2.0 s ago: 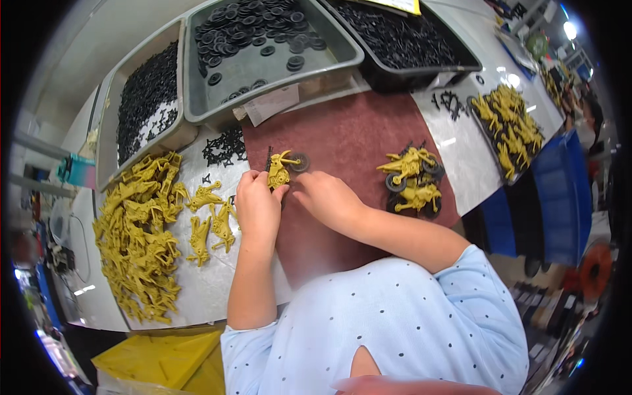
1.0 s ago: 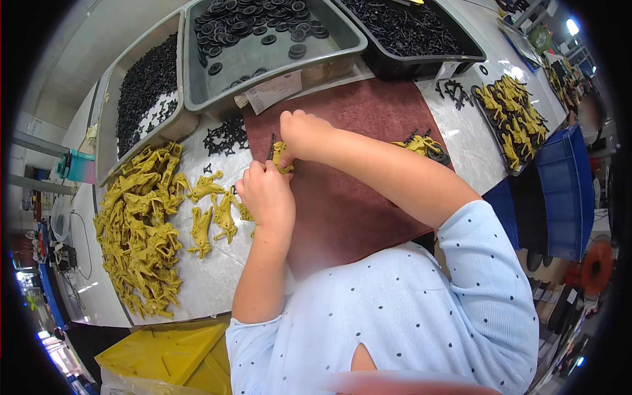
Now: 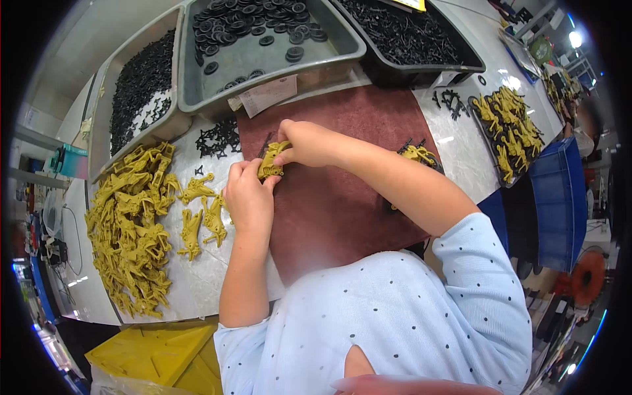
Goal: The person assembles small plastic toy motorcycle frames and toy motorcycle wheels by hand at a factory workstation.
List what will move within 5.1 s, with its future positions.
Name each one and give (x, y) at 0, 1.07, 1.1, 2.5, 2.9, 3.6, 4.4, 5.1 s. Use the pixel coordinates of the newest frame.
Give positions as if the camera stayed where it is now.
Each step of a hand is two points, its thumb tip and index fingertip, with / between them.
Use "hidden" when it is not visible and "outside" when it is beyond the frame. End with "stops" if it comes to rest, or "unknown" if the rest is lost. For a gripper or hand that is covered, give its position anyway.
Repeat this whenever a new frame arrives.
yellow toy motorcycle: (273, 161) (321, 178) (321, 177) (336, 191) (335, 180) (324, 181) (358, 190) (409, 164)
left hand: (276, 180)/(261, 167) (309, 191)/(301, 173) (310, 191)/(302, 173) (321, 196)/(313, 179) (322, 195)/(312, 176) (312, 195)/(315, 185) (343, 206)/(341, 188) (396, 190)/(398, 142)
right hand: (279, 167)/(284, 141) (333, 186)/(327, 163) (333, 184)/(328, 161) (350, 196)/(352, 174) (352, 186)/(346, 163) (336, 200)/(328, 152) (354, 202)/(357, 178) (423, 168)/(422, 151)

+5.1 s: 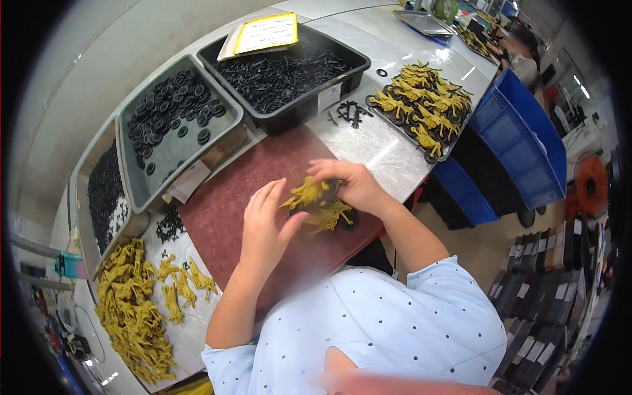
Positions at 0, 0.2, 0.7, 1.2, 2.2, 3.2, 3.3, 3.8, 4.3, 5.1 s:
bunch of yellow toy motorcycles: (330, 215) (328, 215) (317, 202) (309, 209) (352, 151) (426, 80) (424, 80) (425, 79) (427, 76) (420, 77)
left hand: (302, 221)/(282, 183) (322, 233)/(301, 174) (313, 240)/(290, 184) (304, 240)/(285, 203) (313, 214)/(293, 156) (277, 214)/(271, 192) (278, 213)/(273, 193) (347, 137)/(357, 122) (337, 165)/(343, 157) (291, 191)/(296, 186)
right hand: (327, 190)/(314, 178) (338, 196)/(315, 192) (328, 221)/(320, 170) (322, 230)/(299, 187) (371, 147)/(349, 129) (431, 68)/(429, 74) (430, 69)/(429, 75) (430, 73)/(440, 81) (431, 77)/(441, 84) (415, 80)/(413, 77)

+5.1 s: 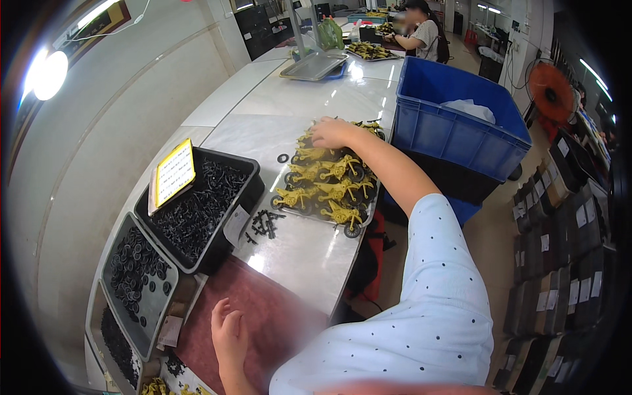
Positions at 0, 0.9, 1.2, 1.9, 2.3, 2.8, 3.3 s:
metal tray of toy motorcycles: (332, 176) (332, 176) (332, 176) (330, 167) (336, 140) (343, 112) (347, 104)
left hand: (240, 321)/(240, 316) (237, 342)/(236, 337) (236, 350)/(234, 346) (248, 359)/(245, 355) (268, 354)/(267, 349) (270, 349)/(267, 344) (270, 355)/(268, 346)
right hand: (315, 147)/(314, 144) (346, 236)/(341, 228) (343, 235)/(343, 226) (325, 216)/(326, 213) (329, 180)/(329, 179) (337, 142)/(338, 140) (338, 129)/(341, 130)

